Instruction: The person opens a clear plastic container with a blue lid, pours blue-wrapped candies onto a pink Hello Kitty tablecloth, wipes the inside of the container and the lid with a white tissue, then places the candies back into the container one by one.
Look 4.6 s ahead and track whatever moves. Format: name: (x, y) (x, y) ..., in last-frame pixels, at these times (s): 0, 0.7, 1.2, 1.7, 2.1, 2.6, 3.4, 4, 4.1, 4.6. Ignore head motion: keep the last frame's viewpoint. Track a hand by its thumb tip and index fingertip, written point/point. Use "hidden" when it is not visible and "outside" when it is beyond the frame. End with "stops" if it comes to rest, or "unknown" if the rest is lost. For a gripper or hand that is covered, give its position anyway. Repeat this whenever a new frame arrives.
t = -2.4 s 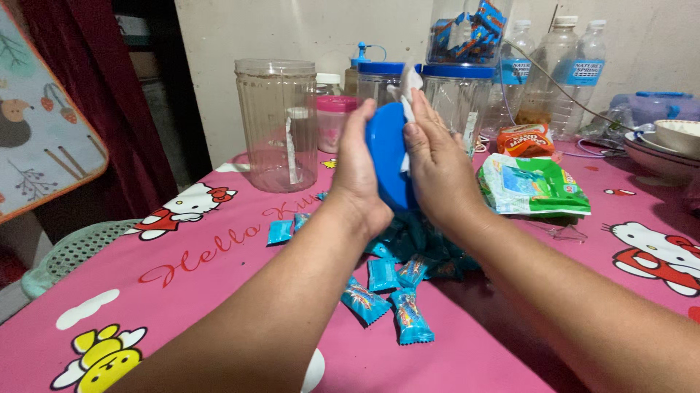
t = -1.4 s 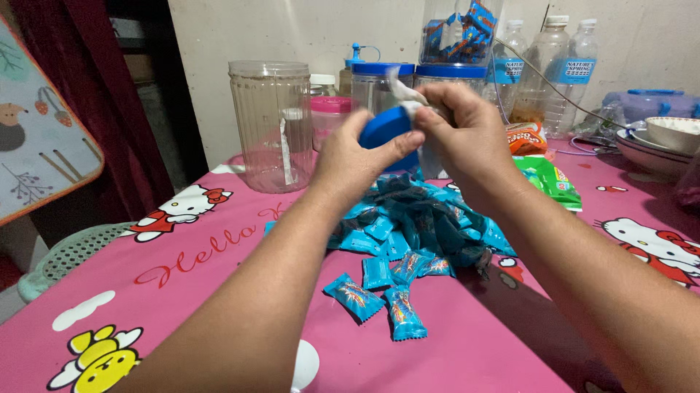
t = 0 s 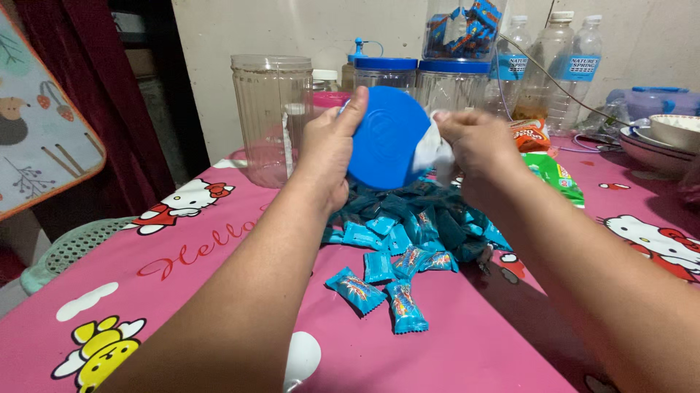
round blue plastic lid: (385, 138) (358, 143) (346, 122) (374, 119) (343, 138) (343, 134) (417, 156) (371, 132) (393, 135) (426, 174)
white tissue: (432, 151) (390, 137) (346, 148) (348, 124) (376, 123) (341, 129) (401, 107) (456, 178) stops
left hand: (356, 91)/(370, 105) (305, 95)/(343, 107) (289, 99)/(324, 102) (322, 99)/(356, 106) (293, 107)/(332, 101) (288, 135)/(334, 117) (361, 133)/(400, 140) (315, 109)/(346, 109) (336, 105)/(370, 110) (314, 132)/(240, 115)
right hand: (431, 116)/(425, 117) (393, 144)/(387, 136) (359, 166)/(352, 155) (359, 154)/(355, 144) (384, 142)/(383, 136) (356, 151)/(358, 144) (425, 92)/(406, 95) (453, 121)/(462, 86) (442, 108)/(443, 99) (450, 153)/(486, 119)

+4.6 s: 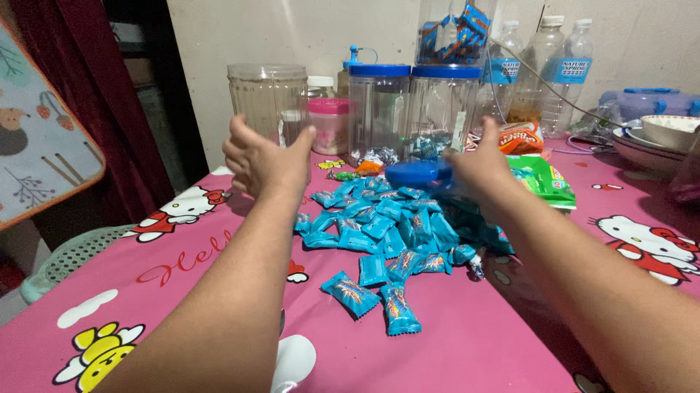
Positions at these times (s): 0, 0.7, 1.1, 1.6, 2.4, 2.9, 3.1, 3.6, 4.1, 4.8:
round blue plastic lid: (421, 175) (416, 194) stops
clear ribbed plastic jar: (271, 122) (285, 125) (269, 124) (218, 133) (241, 147) (258, 150) (262, 152) (267, 142) (266, 144) (278, 149)
blue-wrapped candy: (350, 295) (356, 248) (399, 146) hidden hidden hidden hidden hidden hidden hidden
left hand: (312, 134)/(239, 119) (317, 150)/(231, 119) (276, 189)/(235, 92) (251, 199)/(175, 108) (259, 204)/(211, 112) (272, 213)/(225, 115) (278, 214)/(231, 117) (280, 211)/(225, 113) (281, 212)/(227, 116) (288, 216)/(239, 116)
right hand: (444, 153)/(479, 120) (346, 244)/(331, 222) (399, 145)/(397, 135) (329, 181)/(323, 163) (348, 223)/(340, 197) (379, 136)/(382, 146) (363, 84)/(351, 95) (371, 153)/(372, 153) (350, 238)/(350, 205) (366, 96)/(357, 91)

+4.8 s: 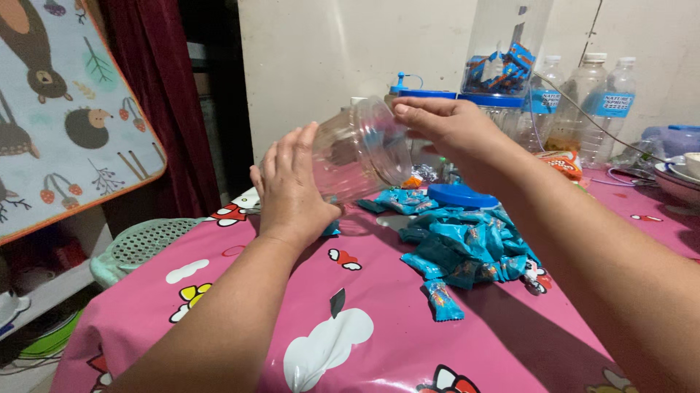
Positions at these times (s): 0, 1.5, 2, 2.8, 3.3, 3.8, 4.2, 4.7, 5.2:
round blue plastic lid: (463, 196) (463, 196) (463, 196) (463, 196) (463, 196) (463, 196) (463, 196) (381, 183) (326, 207)
clear ribbed plastic jar: (350, 153) (318, 133) (343, 136) (316, 131) (307, 130) (350, 142) (355, 146) (320, 137) (269, 112)
blue-wrapped candy: hidden hidden hidden hidden hidden (408, 201) (393, 114) hidden hidden
left hand: (340, 212)/(312, 124) (330, 188)/(270, 118) (350, 196)/(293, 117) (327, 188)/(265, 115) (317, 187)/(252, 116) (347, 203)/(300, 120) (349, 210)/(312, 123) (327, 191)/(265, 116) (312, 164)/(211, 115)
right hand: (419, 115)/(410, 110) (357, 227)/(368, 189) (406, 201)/(405, 195) (404, 130)/(391, 131) (399, 225)/(397, 214) (417, 210)/(420, 193) (428, 112)/(427, 109) (370, 196)/(398, 141) (320, 230)/(328, 190)

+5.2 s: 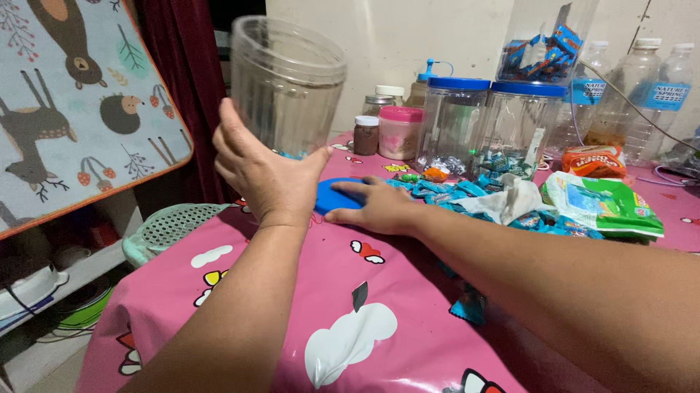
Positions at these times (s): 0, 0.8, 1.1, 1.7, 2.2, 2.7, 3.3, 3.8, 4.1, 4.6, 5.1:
round blue plastic lid: (341, 195) (389, 199) stops
white tissue: (505, 202) (505, 202) (505, 202) (505, 202) (505, 202) (505, 202) (505, 202) (505, 202) (508, 191) (603, 193) (603, 193)
clear ribbed plastic jar: (284, 96) (365, 148) (369, 147) (374, 149) (374, 151) (369, 140) (351, 125) (381, 138) (375, 133) (393, 134) (388, 140)
bunch of blue-wrapped candies: hidden hidden hidden (462, 219) (471, 154) (421, 111) hidden hidden hidden hidden hidden
left hand: (327, 150)/(225, 98) (358, 202)/(343, 111) (357, 205)/(347, 113) (353, 204)/(344, 114) (355, 205)/(352, 115) (357, 202)/(334, 109) (350, 188)/(302, 101) (366, 202)/(341, 108) (366, 196)/(332, 103) (376, 200)/(350, 104) (373, 203)/(351, 108)
right hand: (333, 219)/(341, 178) (450, 213)/(445, 199) (465, 134)/(452, 131) (456, 237)/(450, 218) (460, 153)/(456, 146) (403, 120)/(394, 111) (432, 249)/(425, 224) (464, 122)/(463, 117) (525, 171)/(524, 161) (477, 218)/(482, 192) (495, 183)/(489, 168)

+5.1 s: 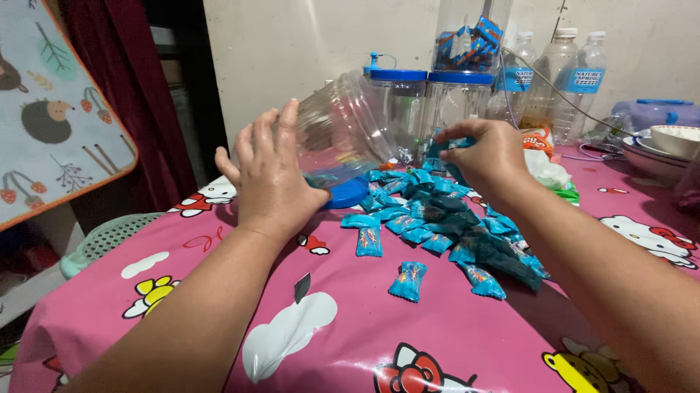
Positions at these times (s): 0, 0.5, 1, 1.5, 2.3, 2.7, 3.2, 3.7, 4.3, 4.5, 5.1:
clear ribbed plastic jar: (334, 133) (331, 135) (332, 133) (325, 133) (333, 131) (332, 131) (327, 131) (270, 122) (311, 120) (326, 129) (325, 122)
bunch of blue-wrapped candies: hidden hidden hidden (399, 204) (430, 176) (393, 103) (402, 96) hidden hidden hidden hidden
bunch of blue-wrapped candies: hidden hidden hidden hidden hidden hidden hidden hidden (431, 184) (420, 111) hidden
left hand: (326, 197)/(293, 103) (326, 199)/(288, 105) (324, 200)/(284, 106) (324, 199)/(281, 105) (324, 197)/(289, 103) (324, 197)/(287, 104) (322, 197)/(281, 104) (318, 147)/(244, 117) (322, 182)/(254, 100) (322, 192)/(278, 103) (328, 190)/(275, 101)
right hand: (442, 169)/(436, 155) (399, 225)/(401, 201) (385, 219)/(380, 184) (389, 222)/(393, 193) (434, 168)/(426, 159) (386, 87)/(375, 76) (394, 72)/(395, 73) (402, 205)/(400, 176) (419, 181)/(409, 163) (420, 102)/(417, 80) (390, 67)/(382, 66)

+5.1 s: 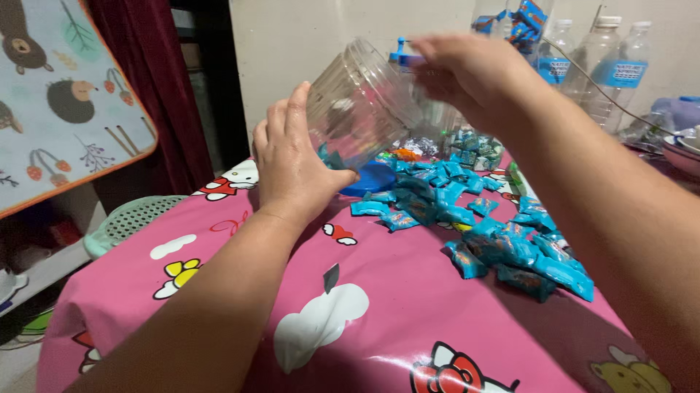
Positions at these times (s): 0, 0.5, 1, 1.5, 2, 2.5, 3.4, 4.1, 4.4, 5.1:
clear ribbed plastic jar: (355, 107) (355, 126) (358, 131) (351, 124) (348, 120) (340, 103) (341, 112) (347, 113) (347, 110) (349, 119)
bunch of blue-wrapped candies: hidden (428, 185) (472, 107) (409, 101) hidden hidden hidden hidden hidden hidden
bunch of blue-wrapped candies: hidden hidden hidden hidden hidden hidden (406, 194) (409, 71) (393, 71) hidden
left hand: (354, 178)/(306, 83) (341, 184)/(326, 91) (340, 187)/(327, 94) (343, 186)/(317, 90) (345, 181)/(304, 87) (347, 175)/(288, 80) (342, 180)/(291, 84) (344, 182)/(300, 80) (345, 182)/(298, 81) (341, 184)/(307, 86)
right hand: (426, 50)/(417, 49) (426, 199)/(426, 170) (465, 99)/(465, 93) (410, 93)/(406, 85) (425, 84)/(425, 76) (419, 186)/(424, 168) (394, 216)/(388, 192) (391, 41)/(378, 46) (379, 36)/(368, 41) (409, 245)/(417, 202)

